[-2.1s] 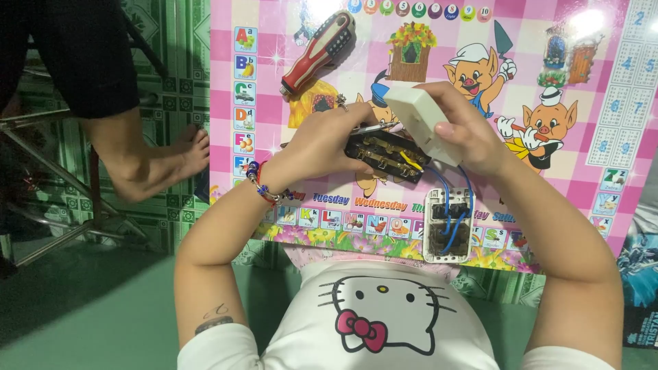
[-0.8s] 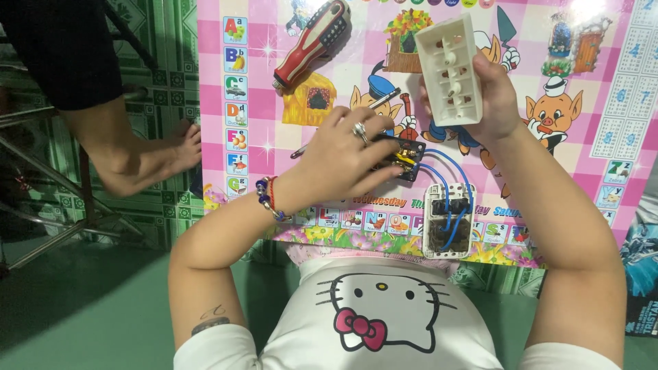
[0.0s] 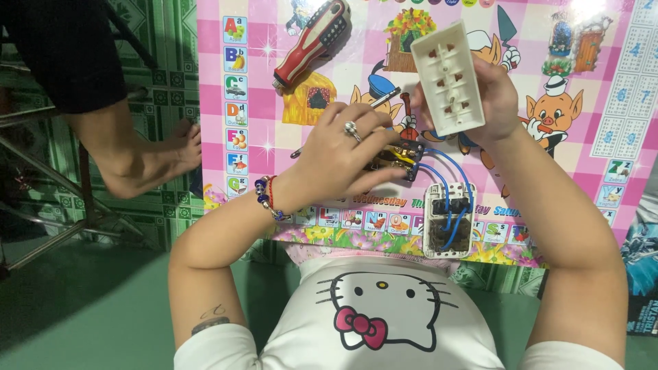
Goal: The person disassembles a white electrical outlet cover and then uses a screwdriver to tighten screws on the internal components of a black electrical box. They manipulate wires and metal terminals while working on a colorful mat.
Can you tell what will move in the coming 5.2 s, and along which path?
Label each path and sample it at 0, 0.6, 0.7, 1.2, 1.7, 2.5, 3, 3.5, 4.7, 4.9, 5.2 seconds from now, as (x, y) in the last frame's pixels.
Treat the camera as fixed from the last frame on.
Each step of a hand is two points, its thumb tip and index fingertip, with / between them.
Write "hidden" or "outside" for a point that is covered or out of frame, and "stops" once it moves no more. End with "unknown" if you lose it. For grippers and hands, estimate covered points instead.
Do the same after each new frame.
white plastic outlet cover: (448, 79) (440, 90) (435, 97) (417, 96) (419, 101) (417, 101) (418, 120) (413, 150) (418, 134) (419, 122) (420, 106)
black socket base with brass terminals: (394, 158) (378, 156) stops
left hand: (405, 169)/(397, 131) (381, 129)/(385, 99) (385, 131)/(391, 93) (381, 120)/(389, 89) (383, 126)/(407, 102) (388, 124)/(409, 94) (388, 114)/(406, 115) (394, 145)/(398, 139) (401, 141)/(400, 120) (398, 133)/(397, 110) (395, 130)/(397, 103)
right hand: (476, 61)/(426, 57) (468, 72)/(411, 81) (460, 73)/(408, 76) (439, 121)/(435, 85) (453, 111)/(434, 86) (452, 103)/(419, 88) (452, 112)/(414, 110) (413, 148)/(403, 130) (412, 133)/(415, 120) (409, 131)/(416, 116) (402, 113)/(409, 112)

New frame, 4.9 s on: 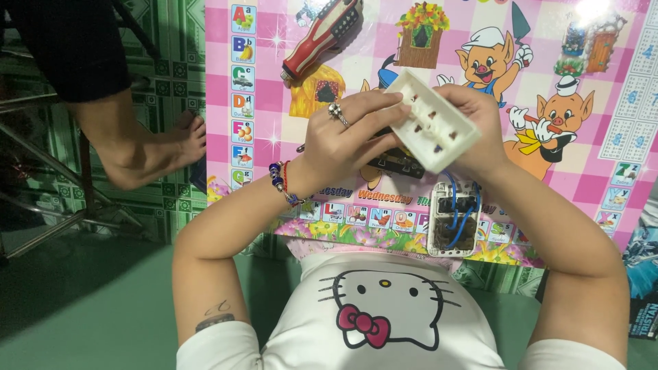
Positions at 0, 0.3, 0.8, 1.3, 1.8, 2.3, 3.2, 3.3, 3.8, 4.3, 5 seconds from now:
white plastic outlet cover: (429, 120) (431, 104) (394, 66) (388, 68) (397, 73) (430, 126) (425, 96) (427, 101) (426, 99) (418, 87) (430, 146)
left hand: (408, 131)/(408, 108) (405, 128)/(409, 100) (386, 107)/(389, 89) (383, 111)/(392, 98) (384, 115)/(391, 104) (396, 138)/(406, 112) (397, 126)/(399, 107) (398, 131)/(401, 109) (395, 127)/(391, 105) (395, 118)/(388, 93) (394, 143)/(409, 134)
right hand: (417, 129)/(424, 115) (412, 111)/(419, 110) (416, 122)/(422, 113) (446, 93)/(445, 88) (436, 109)/(437, 95) (420, 141)/(424, 116) (432, 131)/(438, 89) (433, 133)/(438, 92) (422, 121)/(426, 91) (439, 103)/(457, 78) (442, 168)/(455, 145)

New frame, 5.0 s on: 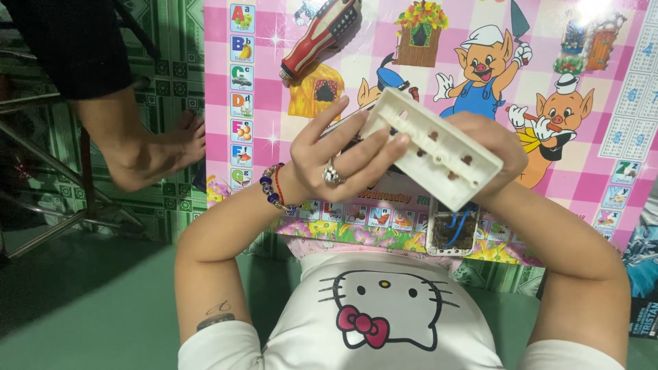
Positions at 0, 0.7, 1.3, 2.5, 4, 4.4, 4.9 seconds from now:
white plastic outlet cover: (430, 147) (406, 71) (392, 60) (385, 50) stops
black socket base with brass terminals: (391, 153) (391, 153) (391, 153) (412, 157) (422, 154) (441, 149) (445, 154)
white switch base with blue wires: (452, 228) (452, 228) (452, 228) (452, 228) (498, 166) (506, 162) (510, 166)
left hand: (393, 143)/(409, 134) (379, 103)/(376, 78) (364, 76)/(376, 54) (390, 187)/(428, 139) (402, 185)/(417, 106) (396, 175)/(416, 119) (399, 181)/(410, 123)
right hand: (442, 168)/(455, 145) (441, 109)/(456, 76) (474, 57)/(470, 42) (487, 244)/(490, 179) (446, 185)/(501, 116) (459, 180)/(522, 145) (461, 181)/(544, 153)

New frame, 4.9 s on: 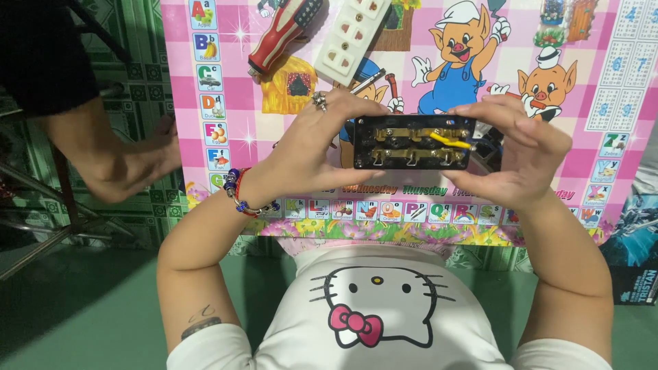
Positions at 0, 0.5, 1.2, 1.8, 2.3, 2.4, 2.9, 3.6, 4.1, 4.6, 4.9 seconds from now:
black socket base with brass terminals: (413, 142) (410, 136) (410, 131) (406, 125) (406, 125) (405, 125) (404, 130) (407, 130) (402, 128) (395, 123) (395, 123)
white switch base with blue wires: (488, 147) (484, 144) (482, 141) (478, 142) (477, 142) (477, 143) (476, 142) (478, 143) (471, 145) (478, 152) (479, 152)
left hand: (376, 172)/(381, 112) (378, 166)/(378, 107) (367, 160)/(383, 102) (370, 147)/(380, 94) (374, 138)/(380, 92) (374, 137)/(379, 93) (373, 140)/(378, 98) (373, 169)/(381, 96) (389, 150)/(374, 84) (384, 149)/(367, 80) (384, 147)/(364, 78)
right hand: (443, 167)/(519, 131) (444, 168)/(513, 105) (440, 163)/(511, 116) (439, 155)/(498, 101) (437, 156)/(497, 99) (437, 155)/(495, 101) (434, 163)/(495, 108) (438, 163)/(505, 115) (426, 158)/(494, 120) (418, 160)/(473, 114) (418, 160)/(472, 115)

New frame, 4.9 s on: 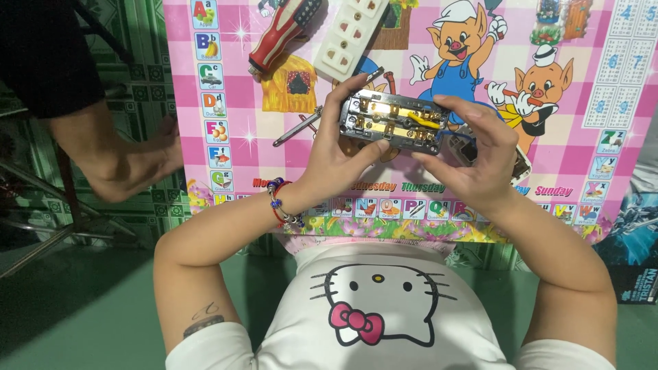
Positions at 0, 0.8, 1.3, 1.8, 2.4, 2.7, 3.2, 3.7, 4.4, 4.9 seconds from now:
white switch base with blue wires: (478, 150) (481, 150) (481, 149) (481, 149) (478, 145) (525, 149) (525, 149) (525, 149) (472, 140) (475, 135)
left hand: (384, 146)/(363, 77) (387, 150)/(358, 72) (388, 148)/(363, 86) (389, 147)/(367, 83) (395, 156)/(377, 92) (392, 151)/(376, 95) (391, 149)/(374, 95) (389, 148)/(375, 95) (384, 146)/(367, 85) (380, 156)/(358, 102)
right hand: (418, 159)/(471, 113) (423, 153)/(472, 111) (426, 151)/(470, 104) (438, 145)/(476, 98) (427, 147)/(462, 96) (427, 141)/(431, 106) (430, 146)/(407, 134) (431, 134)/(394, 142) (435, 136)/(436, 137) (434, 145)/(429, 150)

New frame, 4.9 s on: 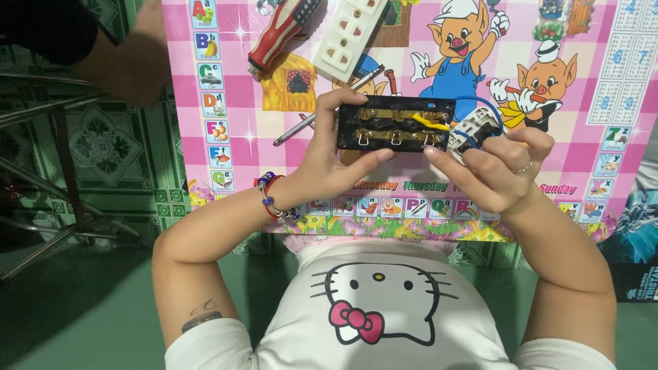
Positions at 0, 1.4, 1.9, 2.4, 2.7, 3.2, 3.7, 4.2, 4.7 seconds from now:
left hand: (381, 153)/(358, 99) (381, 161)/(356, 111) (381, 160)/(358, 110) (380, 161)/(354, 111) (380, 158)/(352, 111) (376, 151)/(346, 113) (382, 169)/(355, 111) (351, 170)/(356, 112) (355, 160)/(354, 111)
right hand: (435, 143)/(430, 147) (435, 150)/(431, 155) (435, 150)/(425, 151) (447, 153)/(434, 160) (429, 152)/(422, 156) (436, 155)/(419, 156) (437, 154)/(433, 156) (443, 153)/(437, 162) (440, 145)/(434, 154)

